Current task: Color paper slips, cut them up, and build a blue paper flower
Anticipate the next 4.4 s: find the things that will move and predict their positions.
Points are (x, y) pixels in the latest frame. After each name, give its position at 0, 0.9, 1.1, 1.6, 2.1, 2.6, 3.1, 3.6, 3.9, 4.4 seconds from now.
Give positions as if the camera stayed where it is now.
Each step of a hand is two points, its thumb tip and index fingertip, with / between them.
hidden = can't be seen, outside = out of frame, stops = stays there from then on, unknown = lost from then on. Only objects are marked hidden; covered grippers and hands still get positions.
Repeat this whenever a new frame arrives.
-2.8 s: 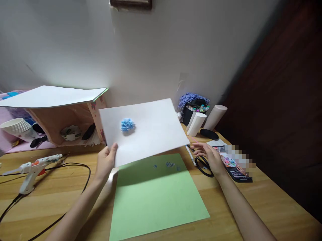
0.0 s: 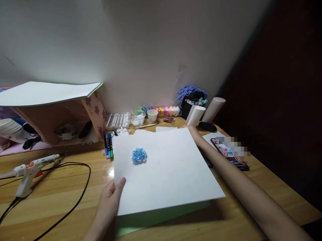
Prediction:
white sheet with blue paper flower: (164, 169) (159, 177) (158, 177) (165, 184) (152, 177) stops
white paper slip with blue-stained edges: (167, 129) (167, 129) (167, 129) (167, 129) (166, 132) (163, 133) (161, 151) (162, 153) (162, 154) (169, 151)
left hand: (125, 178)/(126, 184) (117, 179)/(113, 197) (119, 173)/(119, 183) (131, 177)/(126, 185) (130, 165)/(125, 161) (125, 167)/(121, 171) (113, 161)/(114, 165) (156, 154)/(154, 147) (159, 151)/(156, 150) (166, 155)/(165, 146)
right hand: (178, 129)/(177, 126) (165, 126)/(166, 128) (167, 132)/(166, 133) (168, 154)/(167, 156) (171, 137)/(169, 136) (167, 137)/(166, 139) (166, 155)/(164, 156) (178, 144)/(177, 146) (178, 145)/(176, 144) (175, 146)/(173, 147)

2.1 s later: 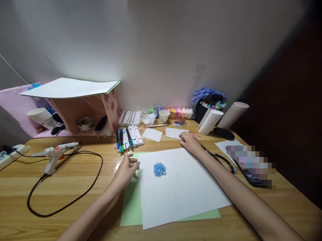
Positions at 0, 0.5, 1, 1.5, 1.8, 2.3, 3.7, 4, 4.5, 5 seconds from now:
white paper slip with blue-stained edges: (176, 133) (173, 134) (170, 151) (171, 154) (171, 155) (179, 152) (172, 160) stops
white marker with pale blue band: (194, 142) (194, 142) (194, 142) (194, 142) (194, 142) (194, 142) (194, 142) (194, 142) (195, 143) (121, 134)
left hand: (139, 161)/(134, 156) (134, 161)/(130, 165) (124, 154)/(124, 158) (165, 153)/(164, 146) (169, 151)/(166, 150) (177, 155)/(175, 146) (126, 148)/(123, 140) (123, 147)/(119, 139) (125, 146)/(119, 137) (121, 146)/(120, 138)
right hand: (182, 139)/(179, 137) (177, 139)/(176, 140) (175, 156)/(173, 156) (188, 147)/(187, 149) (189, 148)/(186, 147) (187, 148)/(184, 149) (173, 150)/(170, 148) (183, 144)/(181, 142) (199, 148)/(200, 149) (131, 139)/(129, 137)

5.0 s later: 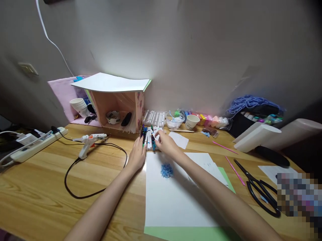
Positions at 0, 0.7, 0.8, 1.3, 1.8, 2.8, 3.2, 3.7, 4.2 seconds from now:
white paper slip with blue-stained edges: (204, 165) (204, 165) (204, 165) (204, 165) (204, 165) (204, 165) (204, 165) (208, 170) (220, 184)
white marker with orange tip: hidden hidden hidden (162, 136) (166, 131) (232, 217) (234, 167) (230, 164) (246, 182)
left hand: (146, 145)/(145, 137) (155, 152)/(158, 145) (153, 150)/(155, 143) (153, 150)/(155, 142) (152, 147)/(155, 142) (211, 207)/(197, 224) (201, 212)/(199, 210) (219, 218)/(217, 208) (216, 196)/(208, 191)
right hand: (157, 140)/(156, 137) (165, 134)/(163, 134) (163, 138)/(162, 134) (161, 135)/(163, 132) (164, 132)/(164, 134) (258, 221)/(241, 212) (226, 168)/(225, 168) (223, 165)/(226, 171) (248, 183)/(243, 177)

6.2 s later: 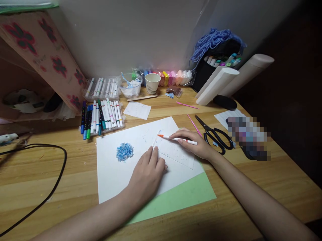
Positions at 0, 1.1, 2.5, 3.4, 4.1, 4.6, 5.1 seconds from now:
white marker with orange tip: (178, 139) (185, 137) (122, 119) hidden hidden hidden hidden
clear plastic tray with a few white markers: (102, 88) (102, 88) (102, 88) (99, 89) (140, 110) (146, 113) (148, 110)
left hand: (164, 165)/(160, 164) (158, 160)/(158, 160) (98, 113)/(102, 111) (83, 106)/(87, 114) (88, 102)/(94, 103) (90, 101)/(99, 95) (94, 105)/(103, 97)
right hand: (178, 140)/(170, 138) (185, 140)/(177, 138) (118, 119)/(112, 120) (101, 94)/(101, 91) (157, 113)/(153, 121) (134, 103)/(132, 104) (103, 95)/(103, 91)

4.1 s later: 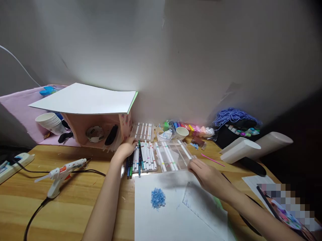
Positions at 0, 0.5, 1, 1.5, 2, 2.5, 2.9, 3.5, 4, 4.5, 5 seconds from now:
white marker with yellow tip: (150, 131) (150, 131) (150, 131) (145, 130) (202, 161) outside (230, 215) (214, 207) (215, 205) (217, 199) (214, 196)
left hand: (137, 142)/(139, 143) (137, 140)/(142, 136) (137, 143)/(144, 137) (142, 136)/(146, 135) (192, 172)/(189, 178) outside (199, 234)/(194, 232) (192, 227)/(189, 215) (194, 230)/(191, 217) (194, 231)/(192, 217) (193, 231)/(191, 221)
right hand: (194, 168)/(191, 174) (173, 152)/(169, 151) (145, 136)/(145, 132) (145, 134)/(145, 133) (196, 170)/(195, 166) outside (222, 209)/(219, 205) (211, 209)/(205, 201) (213, 207)/(206, 199) (215, 203)/(207, 194) (214, 201)/(205, 192)

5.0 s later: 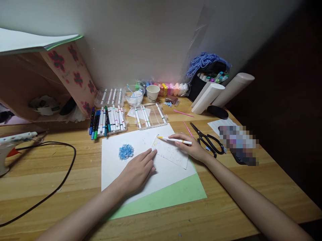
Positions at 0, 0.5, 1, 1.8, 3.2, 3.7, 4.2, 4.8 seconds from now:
white marker with yellow tip: (175, 140) (177, 139) (174, 139) (171, 152) (173, 146) (176, 146) (170, 155) (171, 156)
left hand: (155, 170)/(155, 164) (154, 169)/(154, 164) (155, 169)/(155, 163) (157, 173)/(155, 165) (156, 172)/(156, 165) (153, 168)/(154, 164) (149, 160)/(149, 163) (149, 161)/(149, 164)
right hand: (175, 144)/(169, 139) (176, 141)/(170, 138) (175, 142)/(168, 137) (173, 155)/(165, 150) (174, 148)/(168, 144) (175, 150)/(169, 145) (171, 158)/(163, 154) (172, 157)/(165, 154)

